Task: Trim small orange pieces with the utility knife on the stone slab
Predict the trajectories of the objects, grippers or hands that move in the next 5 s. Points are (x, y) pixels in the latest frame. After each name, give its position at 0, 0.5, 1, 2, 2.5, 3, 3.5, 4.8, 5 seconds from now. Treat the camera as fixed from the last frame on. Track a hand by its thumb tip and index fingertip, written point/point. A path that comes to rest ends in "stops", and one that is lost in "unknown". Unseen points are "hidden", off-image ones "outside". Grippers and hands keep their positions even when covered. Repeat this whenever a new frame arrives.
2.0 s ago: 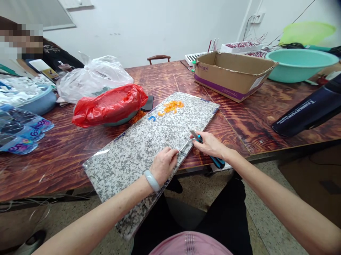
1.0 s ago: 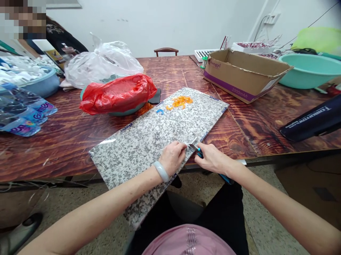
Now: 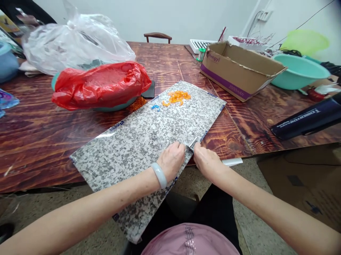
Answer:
blue and black utility knife: (194, 152) (202, 157) (216, 146) (227, 146) (226, 151) (218, 150) (217, 151) (218, 151) (215, 156)
left hand: (185, 152)/(183, 154) (174, 152)/(174, 153) (185, 154)/(186, 155) (191, 151)/(188, 153) (191, 150)/(190, 151) stops
right hand: (199, 156)/(196, 153) (200, 159)/(201, 157) (206, 140)/(204, 138) (217, 140)/(216, 141) (215, 144)/(213, 143) (206, 143)/(203, 141) (206, 144)/(201, 139) (206, 142)/(203, 141) (204, 149)/(205, 149)

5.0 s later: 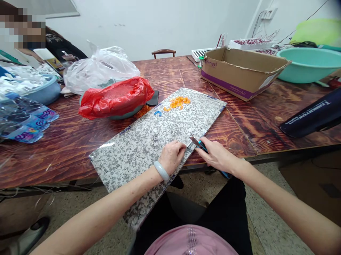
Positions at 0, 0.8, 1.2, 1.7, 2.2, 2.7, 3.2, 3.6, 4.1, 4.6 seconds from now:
blue and black utility knife: (209, 155) (197, 155) (195, 153) (192, 151) (201, 157) (217, 154) (206, 137) (211, 127) (214, 140) (214, 144)
left hand: (184, 149)/(187, 150) (184, 149)/(185, 151) (184, 150)/(184, 152) (181, 150)/(181, 153) (176, 152)/(177, 154) (182, 151)/(183, 153) (186, 148)/(185, 151) (181, 156)/(187, 151) (187, 148)/(185, 152) (185, 151)/(186, 150)
right hand: (198, 149)/(200, 149) (195, 156)/(197, 154) (200, 158)/(198, 156) (199, 158)/(195, 154) (198, 160)/(199, 158) (208, 151)/(209, 152) (199, 138)/(201, 138) (206, 130)/(207, 130) (206, 137)/(207, 138) (204, 140)/(200, 138)

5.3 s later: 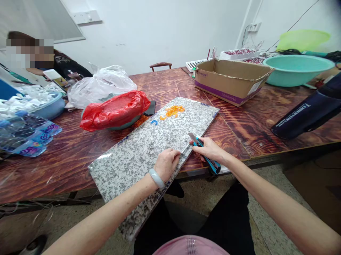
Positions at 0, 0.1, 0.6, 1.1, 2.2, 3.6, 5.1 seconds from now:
blue and black utility knife: (205, 153) (205, 153) (205, 153) (205, 154) (197, 164) (189, 158) (211, 157)
right hand: (193, 148)/(190, 144) (193, 148)/(190, 144) (193, 149)/(190, 144) (193, 149)/(189, 144) (190, 163)/(193, 161) (190, 162)/(191, 160) (203, 154)/(206, 155)

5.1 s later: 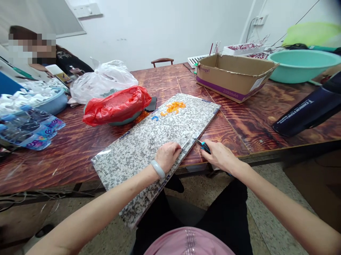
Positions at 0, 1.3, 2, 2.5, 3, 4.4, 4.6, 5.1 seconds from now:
blue and black utility knife: (210, 152) (207, 127) (200, 113) (219, 106) (228, 125) (211, 153) (212, 154) (214, 157)
left hand: (181, 150)/(181, 152) (180, 150)/(180, 152) (178, 149)/(179, 152) (179, 149)/(180, 151) (176, 154)/(181, 151) (172, 157)/(179, 153) stops
right hand: (202, 149)/(205, 150) (200, 128)/(203, 128) (197, 116)/(198, 115) (212, 105)/(214, 108) (220, 124)/(224, 127) (199, 148)/(204, 152) (201, 150)/(205, 153) (204, 153)/(205, 156)

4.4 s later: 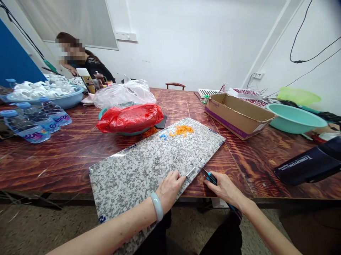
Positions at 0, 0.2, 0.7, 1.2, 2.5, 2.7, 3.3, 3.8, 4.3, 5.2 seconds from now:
blue and black utility knife: (220, 188) (220, 189) (222, 194) (226, 181) (218, 138) (221, 140) (236, 162) (216, 179) (213, 180) (212, 180)
left hand: (179, 184)/(186, 181) (178, 184)/(186, 181) (178, 183)/(186, 179) (177, 184)/(185, 178) (174, 186)/(186, 177) (175, 185)/(186, 177) (179, 184)/(188, 177) (183, 182)/(188, 179) (187, 179)/(188, 179) (186, 178)/(188, 178)
right hand: (208, 180)/(212, 186) (209, 182)/(213, 187) (213, 186)/(212, 190) (214, 173)/(215, 176) (211, 136)/(214, 138) (215, 137)/(217, 139) (227, 158)/(230, 162) (206, 172)/(205, 173) (202, 173)/(198, 169) (201, 172)/(197, 167)

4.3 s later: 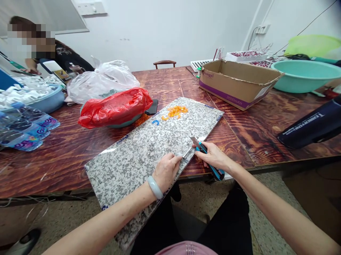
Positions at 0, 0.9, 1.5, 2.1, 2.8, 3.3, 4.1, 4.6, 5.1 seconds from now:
blue and black utility knife: (208, 158) (207, 158) (202, 169) (199, 169) (191, 163) (198, 169) (207, 133) (213, 112) (218, 144)
left hand: (181, 161)/(183, 161) (180, 161)/(183, 160) (178, 161)/(180, 162) (179, 161)/(180, 160) (178, 161)/(181, 160) (172, 158)/(174, 158) (173, 159)/(175, 161) (175, 157)/(176, 160) (180, 162)/(180, 163)
right hand: (196, 153)/(193, 149) (195, 152)/(192, 148) (193, 168)/(197, 168) (193, 170)/(196, 168) (193, 168)/(194, 166) (197, 172)/(199, 170) (204, 136)/(206, 137) (208, 113)/(211, 113) (207, 141)/(215, 145)

